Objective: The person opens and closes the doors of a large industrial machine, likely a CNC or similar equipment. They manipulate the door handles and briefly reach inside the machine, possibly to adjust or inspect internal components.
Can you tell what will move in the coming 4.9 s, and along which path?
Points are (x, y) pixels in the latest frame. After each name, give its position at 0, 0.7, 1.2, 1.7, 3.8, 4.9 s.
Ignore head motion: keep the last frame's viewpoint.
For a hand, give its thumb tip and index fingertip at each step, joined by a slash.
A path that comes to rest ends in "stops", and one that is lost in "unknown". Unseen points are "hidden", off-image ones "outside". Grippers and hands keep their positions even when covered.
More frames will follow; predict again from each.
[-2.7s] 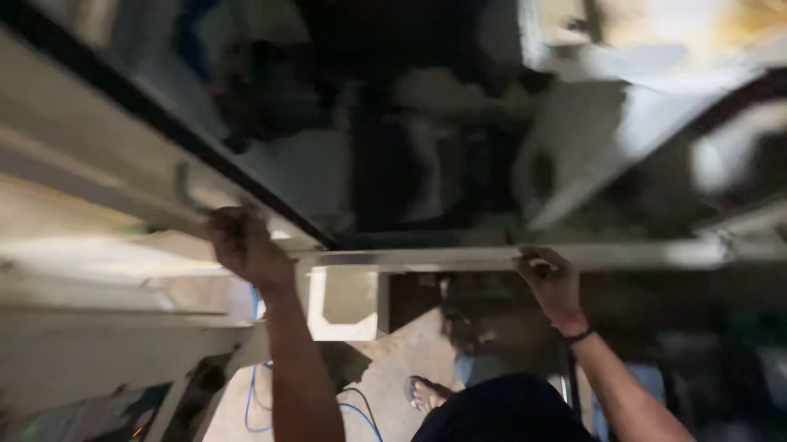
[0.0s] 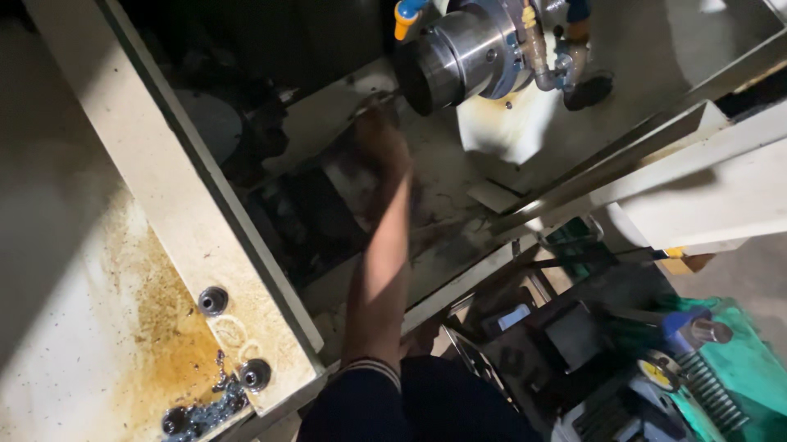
cream sliding machine door with windows: (701, 172) (701, 172) (701, 172) (708, 211) (647, 183) (574, 170)
short steel rod: (375, 102) (469, 314) (391, 268) (335, 155) hidden (455, 376)
short steel rod: hidden (542, 326) (478, 251) (382, 112) hidden hidden
short steel rod: hidden (609, 351) (565, 303) (621, 258) (596, 229) hidden
left hand: (375, 108)/(378, 103) (493, 315)/(494, 308) (429, 244)/(427, 246) (355, 124)/(356, 122) (397, 120)/(384, 105) (469, 380)/(465, 363)
right hand: (603, 414)/(617, 403) (583, 331)/(600, 317) (546, 276)/(570, 260) (624, 225)/(617, 232) (576, 206)/(604, 202) (584, 213)/(605, 198)

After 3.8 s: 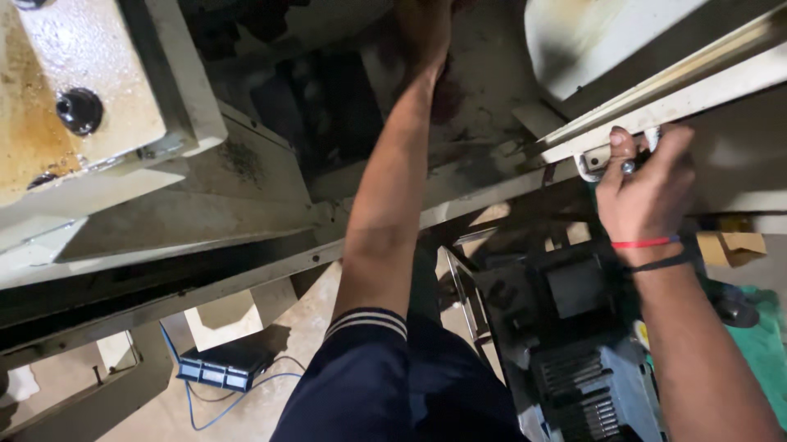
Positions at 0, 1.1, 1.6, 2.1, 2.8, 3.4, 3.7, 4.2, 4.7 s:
cream sliding machine door with windows: hidden outside outside outside outside outside outside outside (193, 289)
cream sliding machine door with windows: (713, 129) (620, 127) hidden hidden (453, 188) (470, 218) (469, 217) (464, 224) (375, 355)
short steel rod: hidden (425, 284) outside outside outside (76, 371) (200, 339) (294, 324) hidden
short steel rod: (628, 167) hidden hidden hidden (388, 263) (370, 278) (357, 286) hidden hidden
left hand: outside (437, 290)/(439, 276) outside outside outside (79, 363)/(114, 342) (216, 330)/(217, 327) (314, 327)/(315, 303) (310, 364)/(295, 367)
right hand: (617, 135)/(652, 136) (621, 152)/(654, 139) unknown

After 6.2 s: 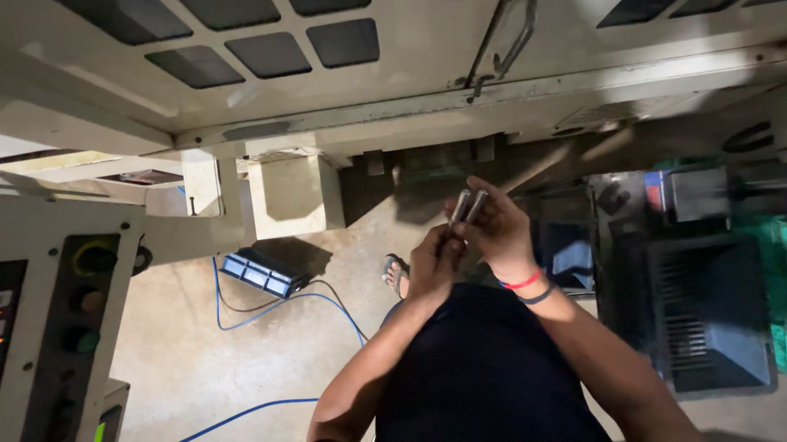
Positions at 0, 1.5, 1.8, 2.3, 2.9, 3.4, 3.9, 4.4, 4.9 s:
short steel rod: (459, 211) (522, 254) (638, 255) (755, 269) hidden hidden hidden hidden hidden
short steel rod: (473, 209) (530, 257) (644, 262) (759, 274) hidden hidden hidden hidden hidden
left hand: (456, 241)/(459, 229) (507, 288)/(497, 283) (407, 276)/(396, 264) (393, 301)/(390, 306) (391, 297)/(384, 295) (395, 299)/(390, 296) (396, 297)/(392, 296) (395, 293)/(390, 291) (390, 294)/(387, 293)
right hand: (460, 229)/(471, 182) (531, 257)/(545, 228) (655, 251)/(696, 238) (744, 272)/(767, 263) (726, 297)/(751, 304) (718, 297)/(739, 302) (717, 293)/(734, 299) (719, 294)/(733, 299) (769, 283)/(774, 285)

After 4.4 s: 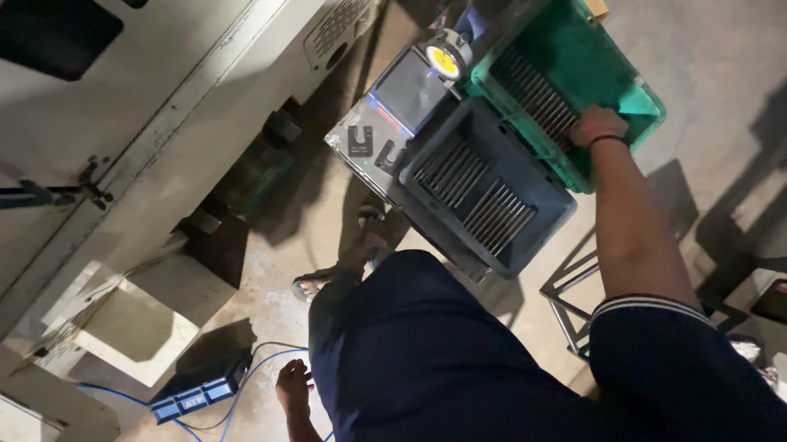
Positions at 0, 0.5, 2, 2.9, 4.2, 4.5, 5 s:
cream sliding machine door with windows: (27, 252) (27, 252) (27, 252) (27, 252) outside outside outside
cream sliding machine door with windows: (86, 74) (86, 74) (86, 74) (86, 74) outside outside outside
short steel rod: hidden hidden (571, 104) (112, 145) (128, 169) (162, 190) (155, 195)
left hand: (298, 355)/(298, 353) (297, 358)/(298, 356) (287, 383)/(289, 383) (110, 346)/(79, 329) outside outside outside
right hand: (573, 129)/(589, 123) (578, 107)/(583, 106) (549, 110)/(550, 119) (129, 79)/(119, 76) (36, 147)/(79, 154) (83, 174)/(115, 174) (85, 172)/(117, 181)

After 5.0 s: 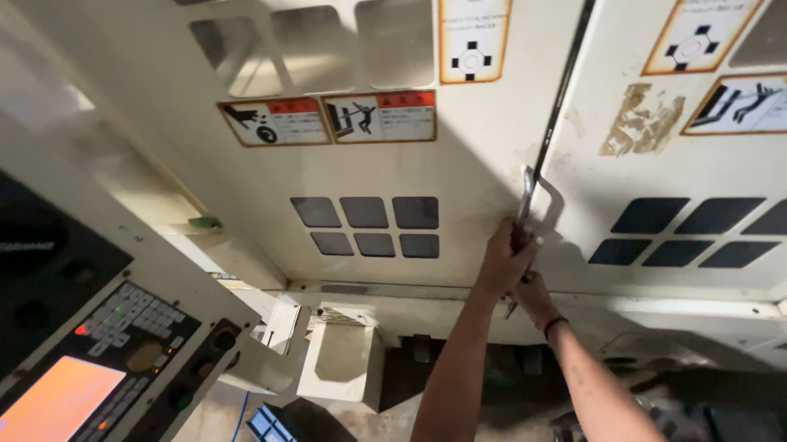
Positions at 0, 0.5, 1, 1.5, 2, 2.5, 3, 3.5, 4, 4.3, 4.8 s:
cream sliding machine door with windows: (363, 147) (369, 150) (363, 152) (375, 164) (371, 174) (367, 156) (354, 135) (352, 143) stops
cream sliding machine door with windows: (676, 153) (670, 140) (674, 135) (622, 162) (597, 177) (653, 137) (741, 118) (727, 114) (724, 117) stops

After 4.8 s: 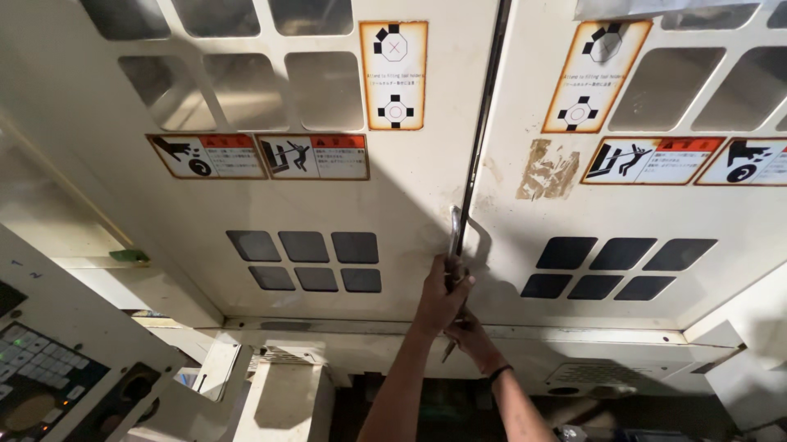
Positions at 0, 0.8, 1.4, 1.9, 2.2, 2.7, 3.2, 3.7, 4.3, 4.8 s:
cream sliding machine door with windows: (301, 172) (301, 172) (302, 173) (306, 172) (308, 168) (315, 163) (318, 168) (321, 167) (309, 143) (306, 133)
cream sliding machine door with windows: (627, 172) (625, 171) (618, 175) (620, 176) (620, 178) (625, 183) (624, 187) (624, 187) (648, 177) (650, 174)
left hand: (471, 278)/(458, 262) (476, 279)/(462, 262) (476, 276)/(462, 258) (475, 277)/(461, 258) (477, 276)/(463, 258) (480, 276)/(468, 259) (480, 278)/(469, 258) (481, 279)/(470, 259) (479, 276)/(465, 252) (481, 271)/(470, 250)
right hand: (442, 322)/(441, 313) (450, 321)/(449, 310) (448, 319)/(447, 311) (446, 320)/(446, 311) (448, 317)/(451, 297) (448, 316)/(447, 306) stops

